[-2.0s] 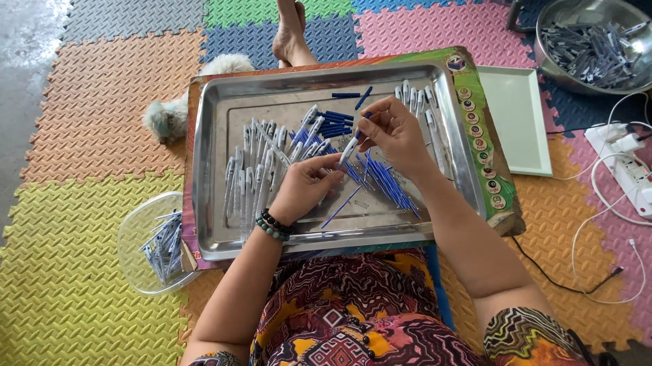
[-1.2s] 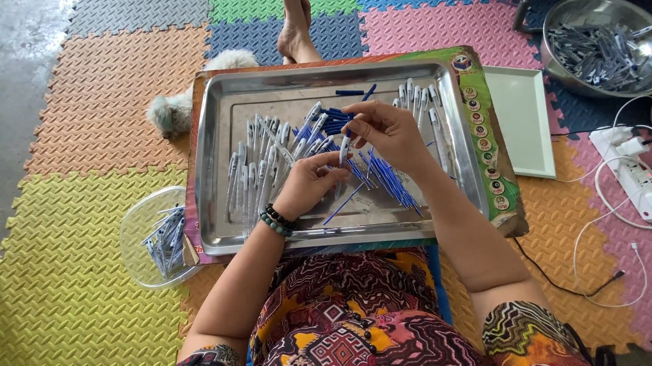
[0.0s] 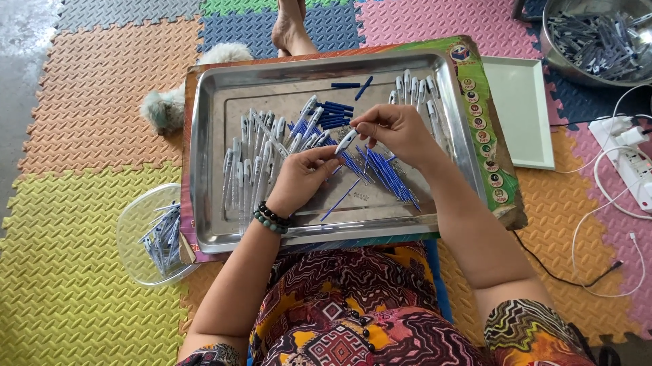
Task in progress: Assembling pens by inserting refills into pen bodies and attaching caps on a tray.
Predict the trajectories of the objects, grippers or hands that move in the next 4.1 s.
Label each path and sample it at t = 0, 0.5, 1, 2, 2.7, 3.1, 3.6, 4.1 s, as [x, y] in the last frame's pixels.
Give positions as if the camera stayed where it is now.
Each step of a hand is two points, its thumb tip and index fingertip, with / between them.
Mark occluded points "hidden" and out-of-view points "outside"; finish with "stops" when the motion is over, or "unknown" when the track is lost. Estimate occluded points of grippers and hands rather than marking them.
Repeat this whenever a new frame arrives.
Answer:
clear pen body with white top: [336, 151] [336, 153] [340, 153] [336, 154] [403, 119] [388, 114] stops
left hand: [334, 166]/[337, 149] [333, 166]/[337, 149] [334, 168]/[341, 157] [333, 170]/[338, 155] [190, 175]/[180, 161] [154, 215]/[134, 206] [282, 150]/[292, 148] [317, 129]/[318, 120]
right hand: [361, 127]/[356, 126] [356, 130]/[361, 141] [360, 135]/[359, 137] [354, 128]/[369, 151] [400, 117]/[403, 115] [380, 148]/[385, 144] [374, 129]/[374, 120] [363, 126]/[368, 117]

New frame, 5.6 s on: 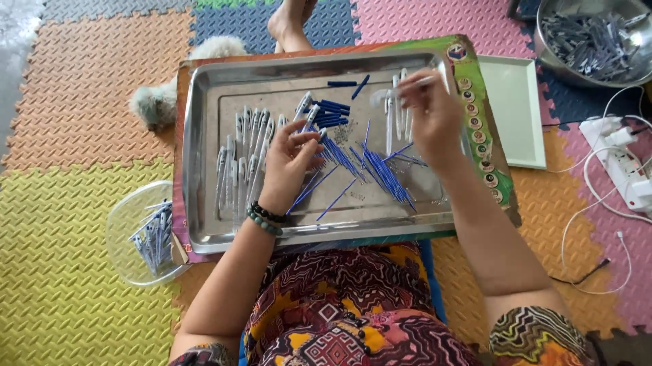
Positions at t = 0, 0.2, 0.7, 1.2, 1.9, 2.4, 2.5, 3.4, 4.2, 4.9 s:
clear pen body with white top: [404, 88] [425, 86] [458, 100] [474, 110] [477, 116] [424, 97] [419, 84] [295, 134] [334, 162] [334, 165]
left hand: [314, 142]/[306, 119] [316, 143]/[308, 121] [318, 148]/[312, 124] [314, 147]/[307, 122] [314, 147]/[308, 123] [319, 148]/[313, 123] [318, 147]/[312, 123] [298, 129]/[296, 111] [335, 163]/[333, 134] [337, 167]/[337, 139]
right hand: [409, 84]/[405, 83] [422, 86]/[418, 87] [490, 90]/[491, 88] [510, 103]/[507, 104] [502, 124]/[500, 124] [451, 82]/[451, 77] [452, 54]/[453, 62] [363, 140]/[370, 138] [343, 117]/[342, 109] [347, 124]/[347, 116]

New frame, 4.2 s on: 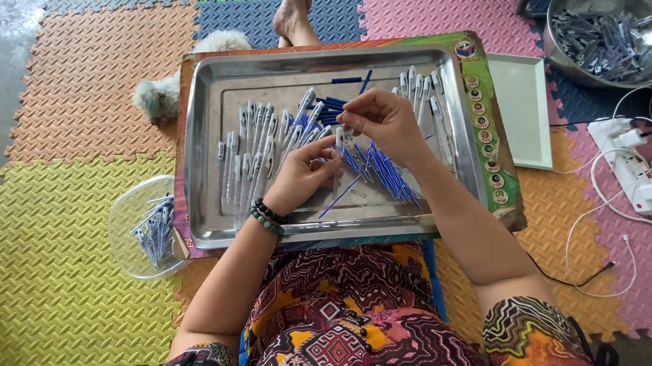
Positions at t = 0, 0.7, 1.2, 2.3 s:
right hand: [347, 117]/[345, 108] [350, 124]/[350, 116] [375, 123]/[379, 114] [367, 113]/[363, 110]

